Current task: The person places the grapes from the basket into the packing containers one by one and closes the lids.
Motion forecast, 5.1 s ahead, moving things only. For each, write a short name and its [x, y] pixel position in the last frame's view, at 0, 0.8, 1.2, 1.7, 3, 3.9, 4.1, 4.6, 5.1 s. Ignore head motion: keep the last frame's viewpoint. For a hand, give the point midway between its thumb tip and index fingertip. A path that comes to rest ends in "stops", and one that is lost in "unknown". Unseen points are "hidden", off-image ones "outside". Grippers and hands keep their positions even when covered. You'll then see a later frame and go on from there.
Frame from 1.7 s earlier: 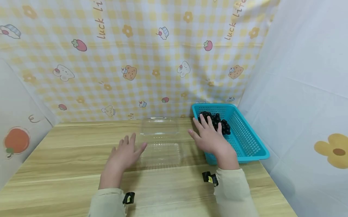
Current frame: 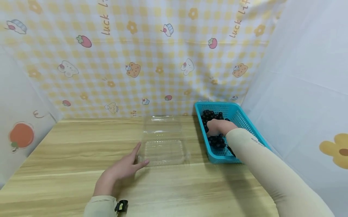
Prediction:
small bunch of dark purple grapes: [216, 140] [218, 140] [218, 142] [219, 137] [196, 119] [173, 133] [170, 137] [164, 142] [164, 143]
right hand: [206, 135] [208, 139] [209, 141] [211, 129] [186, 109] [165, 124] [162, 128] [156, 134] [155, 136]

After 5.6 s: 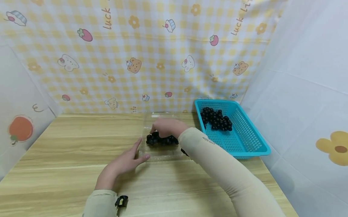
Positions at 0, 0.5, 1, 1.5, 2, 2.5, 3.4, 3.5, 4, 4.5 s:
right hand: [154, 134] [154, 133] [162, 124] [191, 113] [214, 109] [215, 110] [213, 115] [213, 115] [218, 120] [219, 118]

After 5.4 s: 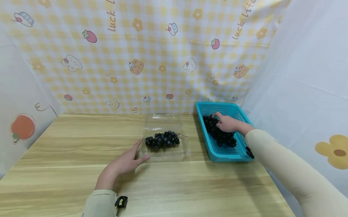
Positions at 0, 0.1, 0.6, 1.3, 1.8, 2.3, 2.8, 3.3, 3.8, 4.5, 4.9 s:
large bunch of black grapes: [220, 131] [220, 131] [220, 131] [221, 135] [224, 128] [222, 113] [199, 114] [168, 132] [159, 140] [162, 142] [160, 143]
right hand: [212, 121] [213, 117] [212, 122] [213, 126] [219, 118] [215, 102] [191, 104] [161, 124] [152, 134] [160, 137] [161, 140]

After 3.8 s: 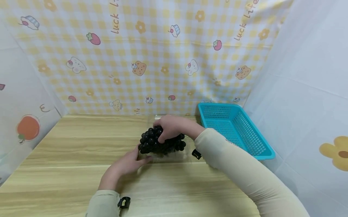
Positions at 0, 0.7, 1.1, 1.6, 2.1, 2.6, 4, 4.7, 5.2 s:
large bunch of black grapes: [162, 140] [165, 143] [163, 144] [163, 147] [165, 148] [162, 145] [165, 144] [163, 143] [163, 142]
right hand: [155, 135] [163, 138] [163, 141] [161, 147] [156, 150] [155, 144] [177, 128] [176, 134] [173, 143]

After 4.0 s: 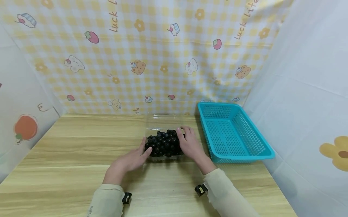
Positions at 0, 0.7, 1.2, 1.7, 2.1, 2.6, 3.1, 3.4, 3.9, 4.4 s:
right hand: [177, 128] [175, 133] [172, 142] [171, 141] [171, 140] [171, 136] [168, 140] [168, 147] [169, 153] [170, 150]

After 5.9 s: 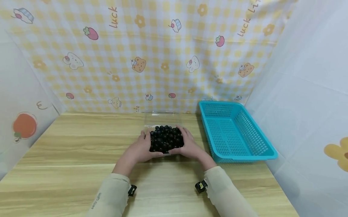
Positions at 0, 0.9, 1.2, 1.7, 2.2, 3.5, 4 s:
left hand: [153, 141] [149, 125] [150, 124] [146, 119] [138, 112] [140, 137] [142, 141]
right hand: [171, 138] [177, 121] [179, 120] [180, 121] [183, 119] [186, 136] [185, 144]

